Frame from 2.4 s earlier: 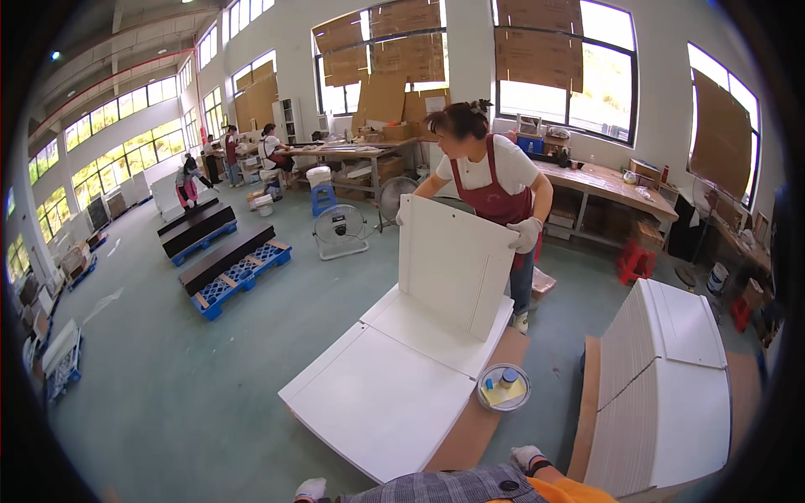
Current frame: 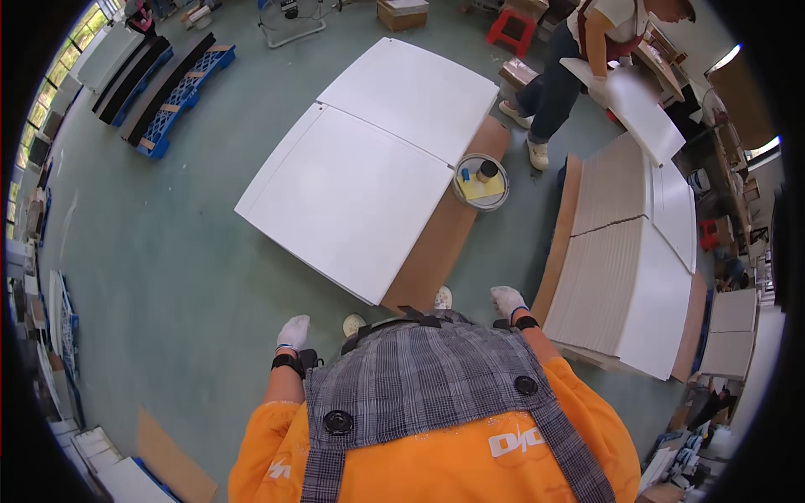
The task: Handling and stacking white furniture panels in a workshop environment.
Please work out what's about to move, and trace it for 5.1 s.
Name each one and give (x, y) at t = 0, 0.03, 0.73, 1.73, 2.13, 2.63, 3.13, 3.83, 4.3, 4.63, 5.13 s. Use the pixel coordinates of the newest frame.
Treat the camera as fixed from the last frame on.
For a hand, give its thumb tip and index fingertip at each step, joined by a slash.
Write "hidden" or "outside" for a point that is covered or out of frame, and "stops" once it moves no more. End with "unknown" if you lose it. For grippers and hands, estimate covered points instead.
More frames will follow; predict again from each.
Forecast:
large white furniture panel: (348, 195) (348, 195) (348, 195) (348, 195) (348, 195) (334, 211) (317, 196) (297, 170) (234, 123) (260, 100) (258, 100)
left hand: (304, 317)/(303, 319) (306, 318)/(304, 319) (302, 330)/(300, 332) (336, 248)/(320, 236) (411, 335)/(411, 318) (372, 317)/(353, 312) (375, 300)/(355, 305) (326, 276)/(338, 282) (230, 209)/(247, 213) (171, 194)/(186, 206) (167, 165)/(164, 146)
right hand: (489, 290)/(489, 296) (490, 293)/(489, 298) (473, 295)/(471, 295) (398, 240)/(391, 224) (430, 245)/(429, 251) (420, 226)/(420, 236) (421, 221)/(421, 233) (407, 189)/(408, 194) (259, 156)/(312, 148) (197, 124)/(250, 115) (172, 119)/(221, 116)

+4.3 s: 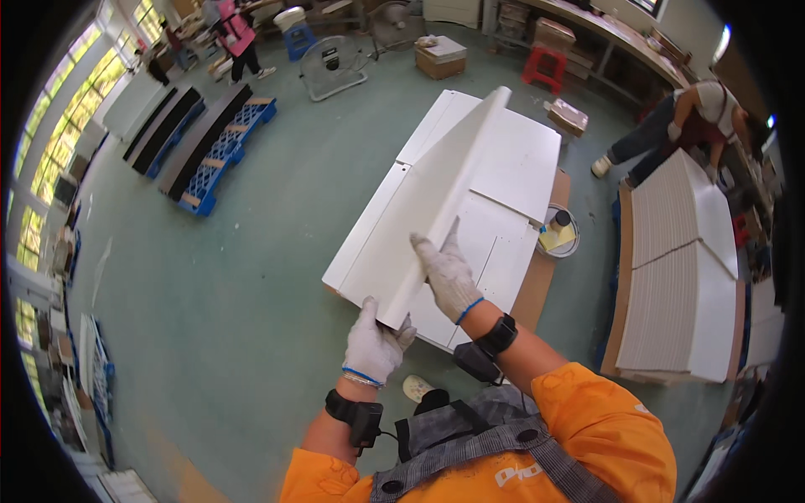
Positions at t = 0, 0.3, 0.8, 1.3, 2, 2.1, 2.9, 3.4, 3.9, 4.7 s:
large white furniture panel: (428, 207) (382, 170) (355, 168) (334, 177) (333, 172) (337, 171) (353, 165) (367, 171) (396, 186) (322, 254)
left hand: (372, 297)/(391, 300) (280, 276)/(298, 289) (274, 241)/(261, 215) (254, 227)/(246, 208) (246, 220)/(237, 195) (244, 224)/(235, 198) (288, 253)/(277, 246) (296, 285)/(290, 276) (321, 293)/(322, 289) (225, 290)/(227, 289)
right hand: (414, 238)/(455, 224) (319, 192)/(376, 183) (278, 182)/(332, 181) (274, 212)/(300, 202) (283, 237)/(298, 232) (289, 232)/(300, 228) (358, 162)/(370, 167) (426, 90)/(431, 95) (435, 111)/(424, 116) (448, 180)/(459, 195)

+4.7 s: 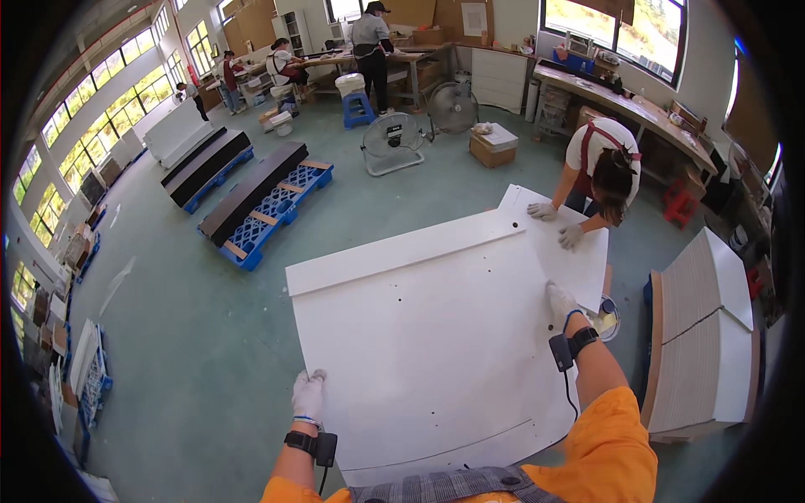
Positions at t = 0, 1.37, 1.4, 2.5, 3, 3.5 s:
large white furniture panel: (428, 346) outside hidden (720, 426) (724, 396) (724, 387)
left hand: (317, 373)/(314, 371) outside/(618, 500) outside/(621, 500) (721, 381)/(711, 382) (722, 351)/(713, 353) (722, 346)/(719, 341)

